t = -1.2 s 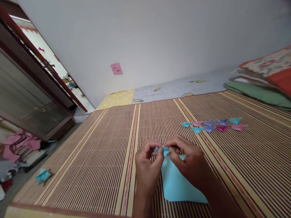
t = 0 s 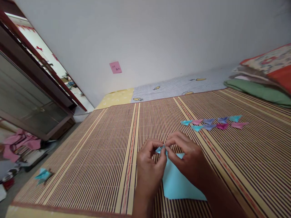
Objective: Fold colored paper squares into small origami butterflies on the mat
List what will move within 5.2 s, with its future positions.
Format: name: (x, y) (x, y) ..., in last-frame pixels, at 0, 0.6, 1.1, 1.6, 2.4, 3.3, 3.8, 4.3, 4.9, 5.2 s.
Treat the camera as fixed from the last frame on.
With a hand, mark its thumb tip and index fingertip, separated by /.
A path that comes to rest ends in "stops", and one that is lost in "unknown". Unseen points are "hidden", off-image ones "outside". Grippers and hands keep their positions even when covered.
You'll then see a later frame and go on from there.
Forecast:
left hand: (162, 149)/(166, 148) (160, 148)/(161, 148) (162, 149)/(164, 148) (162, 149)/(163, 150) (160, 147)/(160, 149) (162, 148)/(164, 146) (162, 149)/(161, 144) (160, 147)/(161, 145) (159, 144)/(160, 148) (160, 143)/(160, 147)
right hand: (170, 146)/(169, 151) (168, 146)/(166, 149) (168, 148)/(168, 152) (167, 148)/(167, 152) (170, 149)/(170, 157) (170, 148)/(168, 153) (169, 146)/(166, 151) (168, 145)/(167, 151) (168, 149)/(166, 155) (169, 148)/(168, 153)

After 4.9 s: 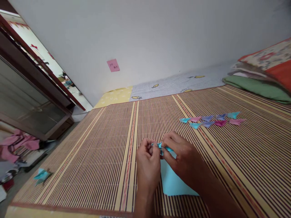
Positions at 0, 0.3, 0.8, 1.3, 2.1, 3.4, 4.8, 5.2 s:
left hand: (157, 143)/(158, 146) (158, 141)/(158, 145) (161, 143)/(161, 147) (162, 141)/(159, 143) (159, 140)/(157, 140) (151, 136)/(159, 140) (156, 143)/(155, 146) (153, 144)/(152, 148)
right hand: (166, 147)/(164, 152) (168, 145)/(166, 151) (168, 146)/(167, 150) (170, 144)/(168, 148) (168, 142)/(171, 146) (172, 144)/(168, 149) (169, 143)/(165, 147) (174, 135)/(170, 134)

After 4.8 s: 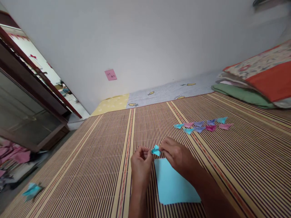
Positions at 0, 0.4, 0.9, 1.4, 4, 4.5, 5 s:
small light blue origami butterfly: (156, 151) (156, 151) (156, 149) (155, 147) hidden hidden (177, 132)
right hand: (164, 150)/(161, 154) (168, 142)/(164, 141) (262, 127)/(265, 130) (254, 136)/(257, 138) unknown

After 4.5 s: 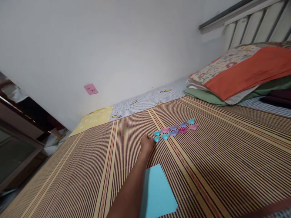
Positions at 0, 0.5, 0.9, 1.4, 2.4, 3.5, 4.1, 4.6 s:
light blue paper square: (157, 190) (157, 190) (157, 190) (153, 185) (156, 185) (158, 186) (159, 187) (161, 174)

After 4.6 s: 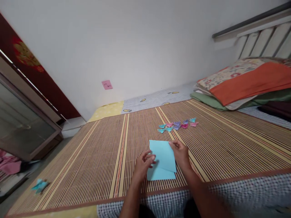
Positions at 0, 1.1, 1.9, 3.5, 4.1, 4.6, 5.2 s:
light blue paper square: (162, 156) (150, 145) (149, 144) (158, 175) (160, 172) stops
left hand: (152, 155)/(150, 152) (143, 144)/(144, 145) (144, 142)/(144, 143) (150, 175)/(151, 169) (146, 172)/(145, 165) (114, 163)/(95, 143) (124, 164)/(122, 145)
right hand: (169, 141)/(169, 141) (157, 141)/(159, 145) (158, 140)/(160, 144) (161, 170)/(159, 170) (169, 164)/(166, 159) (196, 139)/(200, 117) (183, 144)/(175, 129)

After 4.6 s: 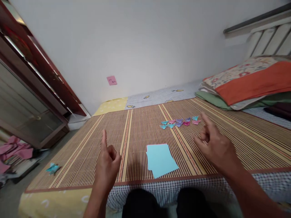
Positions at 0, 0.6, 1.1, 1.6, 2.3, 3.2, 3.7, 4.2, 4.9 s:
thick stack of colored paper with lavender top: hidden hidden hidden outside outside (137, 162) stops
left hand: (119, 150)/(103, 132) (126, 154)/(125, 137) (153, 191)/(156, 192) (170, 214)/(171, 211) (111, 173)/(112, 169) (128, 158)/(127, 161) (133, 158)/(135, 162) (130, 158)/(129, 158) (129, 161)/(128, 161)
right hand: (196, 133)/(201, 114) (183, 139)/(176, 125) (168, 182)/(164, 178) (158, 213)/(154, 200) (166, 174)/(166, 163) (144, 161)/(144, 158) (144, 161)/(145, 157) unknown

